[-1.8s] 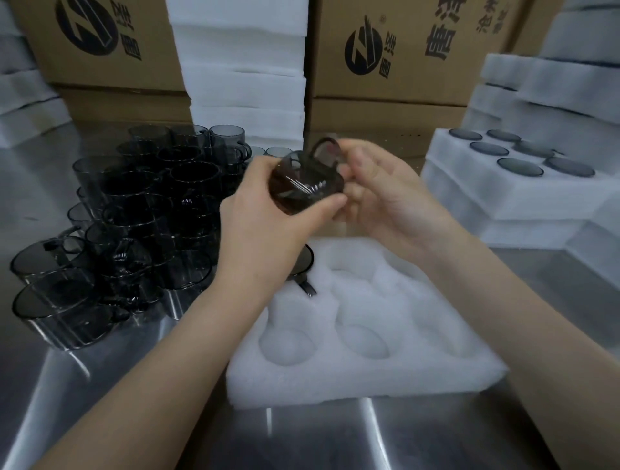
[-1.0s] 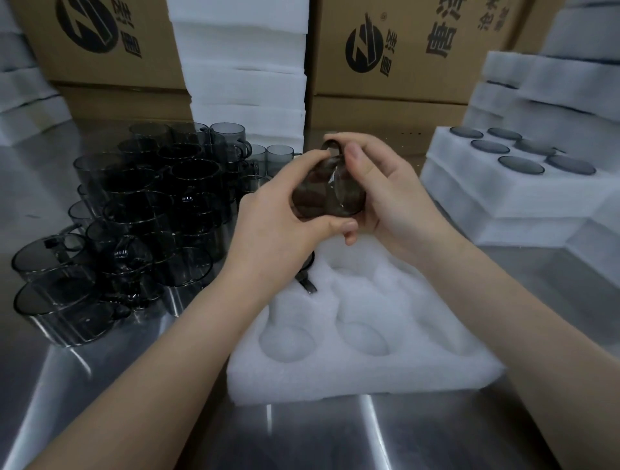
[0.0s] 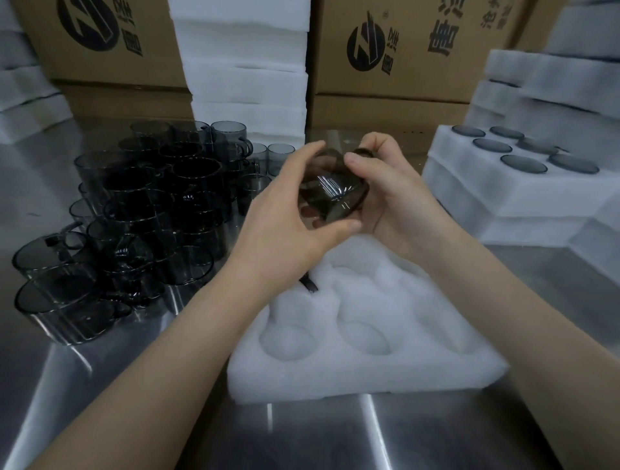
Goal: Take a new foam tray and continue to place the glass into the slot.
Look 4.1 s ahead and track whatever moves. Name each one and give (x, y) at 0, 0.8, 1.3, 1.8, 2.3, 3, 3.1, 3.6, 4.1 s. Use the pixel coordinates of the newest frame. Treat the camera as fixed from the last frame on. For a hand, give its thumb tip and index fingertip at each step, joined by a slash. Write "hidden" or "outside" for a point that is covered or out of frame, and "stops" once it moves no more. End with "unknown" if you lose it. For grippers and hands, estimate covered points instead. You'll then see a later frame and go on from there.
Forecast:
smoky gray glass cup: (332, 184) (349, 229) (346, 247) (350, 253) stops
smoky gray glass cup: (253, 189) (253, 189) (253, 189) (253, 189) (259, 188) (322, 176) (329, 174) (338, 186) (327, 168)
left hand: (355, 222)/(328, 139) (281, 203)/(298, 199) (279, 203)/(294, 204) (289, 210)/(298, 220) (292, 214)/(299, 212) (354, 215)/(324, 157) (356, 211)/(335, 160) (357, 213)/(349, 163) (344, 195)/(331, 145)
right hand: (343, 156)/(359, 152) (339, 215)/(325, 202) (320, 250)/(306, 239) (309, 179)/(287, 172) (275, 195)/(278, 197) (337, 194)/(333, 162) (337, 192)/(345, 163) (335, 161)/(363, 169) (352, 175)/(343, 153)

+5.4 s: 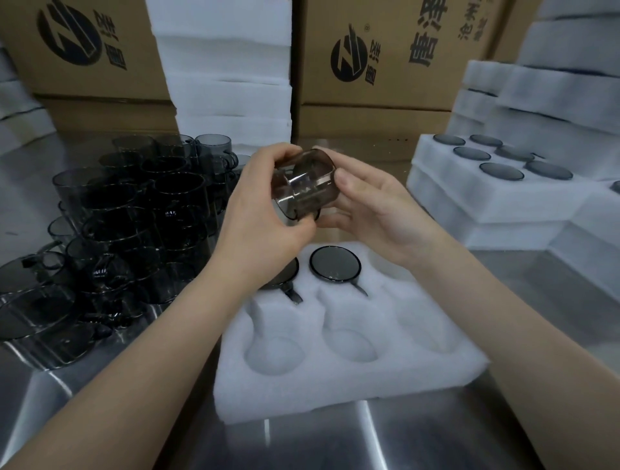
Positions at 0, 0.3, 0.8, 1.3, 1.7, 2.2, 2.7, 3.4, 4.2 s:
smoky gray glass cup: (304, 184) (317, 199) (315, 187) (317, 196) (299, 176) (300, 175) (299, 183) (326, 194) (339, 193)
left hand: (312, 213)/(303, 153) (321, 224)/(319, 169) (323, 219)/(313, 156) (324, 230)/(320, 166) (323, 205)/(291, 153) (311, 177)/(293, 163) (305, 167)/(300, 183) (319, 198)/(323, 169) (340, 227)/(336, 159)
right hand: (329, 178)/(310, 157) (314, 206)/(329, 179) (341, 173)/(319, 156) (324, 175)/(333, 177) (339, 161)/(337, 184) (337, 169)/(332, 204) (337, 158)/(331, 193) (332, 162)/(304, 170) (351, 154)/(318, 170)

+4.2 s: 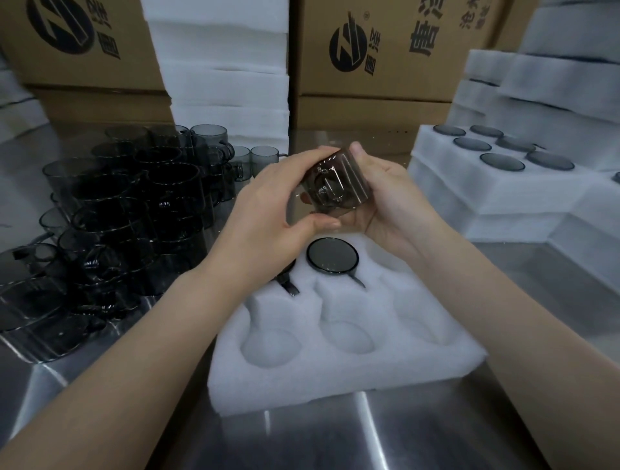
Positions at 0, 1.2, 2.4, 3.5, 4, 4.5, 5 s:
smoky gray glass cup: (336, 182) (329, 184) (311, 184) (382, 248) (383, 252) stops
left hand: (337, 218)/(333, 148) (347, 229)/(335, 134) (284, 159)/(296, 175) (272, 196)/(292, 201) (278, 196)/(295, 201) (187, 184)/(179, 196) (179, 180)/(188, 180)
right hand: (348, 143)/(315, 160) (337, 148)/(305, 163) (319, 180)/(323, 145) (360, 248)/(347, 219) (347, 231)/(353, 245) (332, 222)/(378, 237) (335, 220)/(379, 237)

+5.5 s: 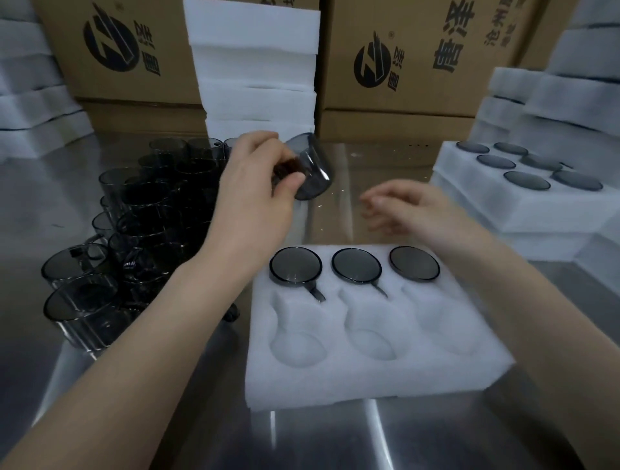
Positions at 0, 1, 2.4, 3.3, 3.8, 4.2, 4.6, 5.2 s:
smoky gray glass cup: (302, 168) (351, 215) (350, 210) (342, 218) (323, 205) (337, 215) (315, 190) (311, 190)
left hand: (292, 171)/(295, 165) (351, 247)/(352, 178) (347, 235)/(339, 185) (356, 242)/(352, 190) (349, 235)/(333, 178) (357, 242)/(349, 184) (345, 215)/(310, 162) (327, 187)/(301, 176)
right hand: (369, 197)/(359, 201) (343, 180)/(357, 196) (357, 171)/(346, 181) (325, 212)/(354, 197) (344, 212)/(325, 178) (339, 191)/(355, 194) (356, 177)/(355, 197) (353, 185)/(342, 202)

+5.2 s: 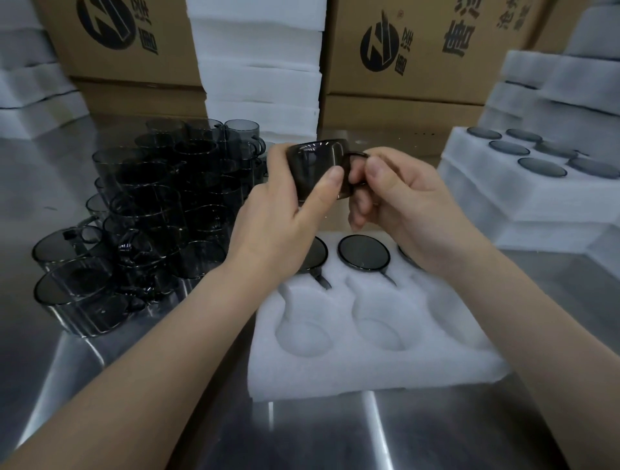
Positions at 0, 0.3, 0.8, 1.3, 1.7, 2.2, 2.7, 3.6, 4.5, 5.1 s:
smoky gray glass cup: (319, 170) (323, 168) (336, 180) (309, 172) (332, 179) (355, 196) (355, 194) (351, 195) (363, 191) (359, 191)
left hand: (336, 166)/(307, 156) (328, 163)/(317, 156) (353, 207)/(325, 148) (333, 196)/(295, 142) (358, 208)/(313, 142) (329, 222)/(350, 158) (320, 218)/(360, 134) (349, 230)/(348, 121) (365, 220)/(354, 115) (367, 229)/(350, 142)
right hand: (363, 165)/(351, 184) (364, 171)/(352, 183) (363, 155)/(383, 213) (355, 183)/(348, 179) (344, 194)/(338, 134) (338, 192)/(364, 178) (358, 159)/(378, 169) (355, 165)/(330, 191) (371, 149)/(320, 165) (376, 160)/(384, 153)

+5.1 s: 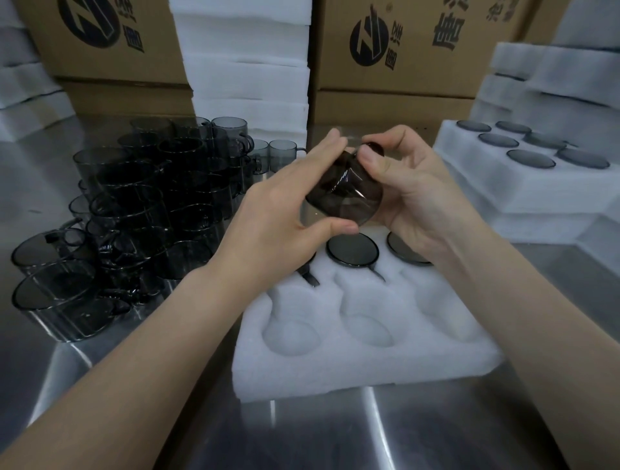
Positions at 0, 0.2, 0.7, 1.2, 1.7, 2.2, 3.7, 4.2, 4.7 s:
smoky gray glass cup: (346, 186) (345, 182) (353, 195) (289, 304) (289, 315) (293, 318) stops
smoky gray glass cup: (195, 221) (195, 221) (195, 221) (195, 221) (195, 221) hidden (332, 183) (324, 178) (341, 196)
left hand: (354, 225)/(334, 137) (363, 218)/(337, 132) (304, 195)/(313, 198) (293, 228)/(295, 229) (313, 226)/(306, 220) (276, 185)/(277, 184) (311, 189)/(332, 181) (332, 217)/(319, 158) (342, 221)/(336, 157)
right hand: (361, 154)/(370, 147) (360, 144)/(361, 149) (349, 171)/(331, 153) (231, 316)/(261, 271) (230, 325)/(274, 295) (269, 234)/(273, 250) (347, 154)/(332, 151) (343, 161)/(348, 168) (333, 157)/(338, 170)

